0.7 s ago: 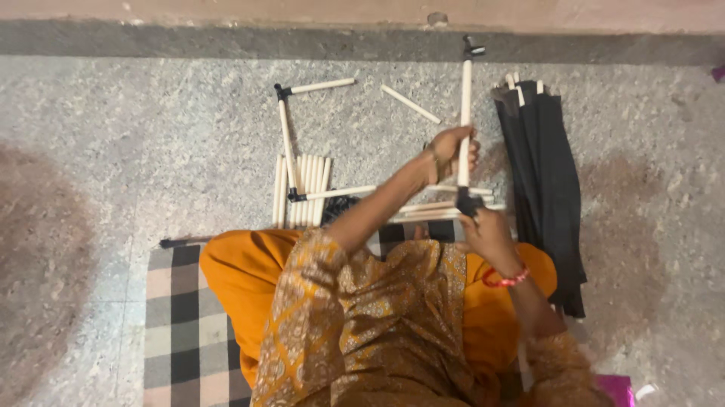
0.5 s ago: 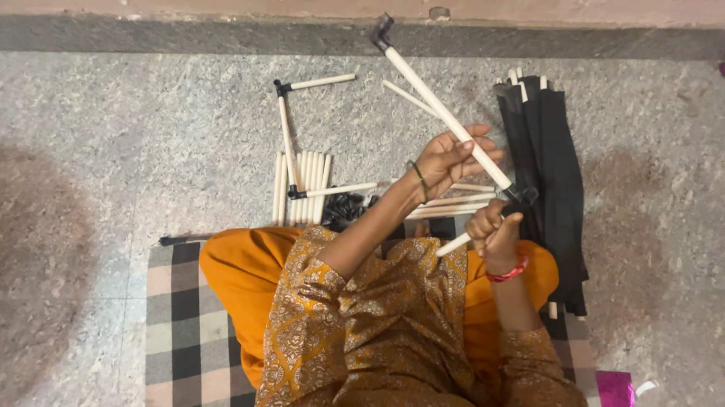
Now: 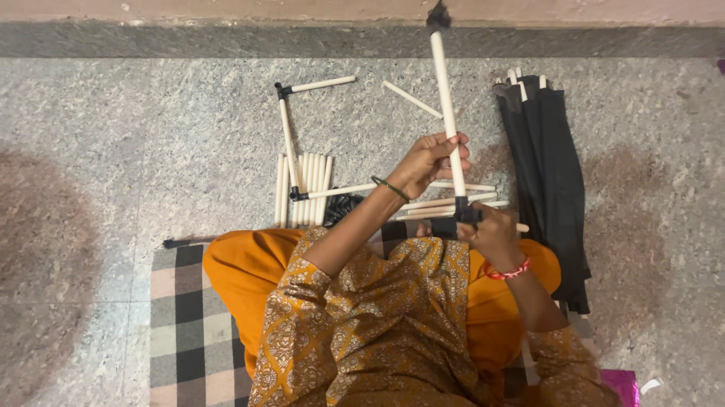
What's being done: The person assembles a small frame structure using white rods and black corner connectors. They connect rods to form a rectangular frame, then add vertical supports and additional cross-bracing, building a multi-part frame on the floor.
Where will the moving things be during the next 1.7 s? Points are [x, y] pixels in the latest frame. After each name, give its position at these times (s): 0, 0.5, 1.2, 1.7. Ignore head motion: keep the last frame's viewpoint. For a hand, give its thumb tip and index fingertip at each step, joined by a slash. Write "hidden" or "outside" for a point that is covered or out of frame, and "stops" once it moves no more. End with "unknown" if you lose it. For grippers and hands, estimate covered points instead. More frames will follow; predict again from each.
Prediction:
long white rod with black connector: [449, 116] [458, 114] [428, 131] [441, 137]
short white rod with black connector: [491, 222] [476, 228] [446, 228] [439, 240]
left hand: [455, 136]/[463, 141] [457, 128]/[465, 148] [441, 170]/[440, 167] [440, 196]/[440, 179]
right hand: [457, 219]/[466, 214] [433, 224]/[437, 228] [452, 204]/[438, 200] [444, 225]/[431, 239]

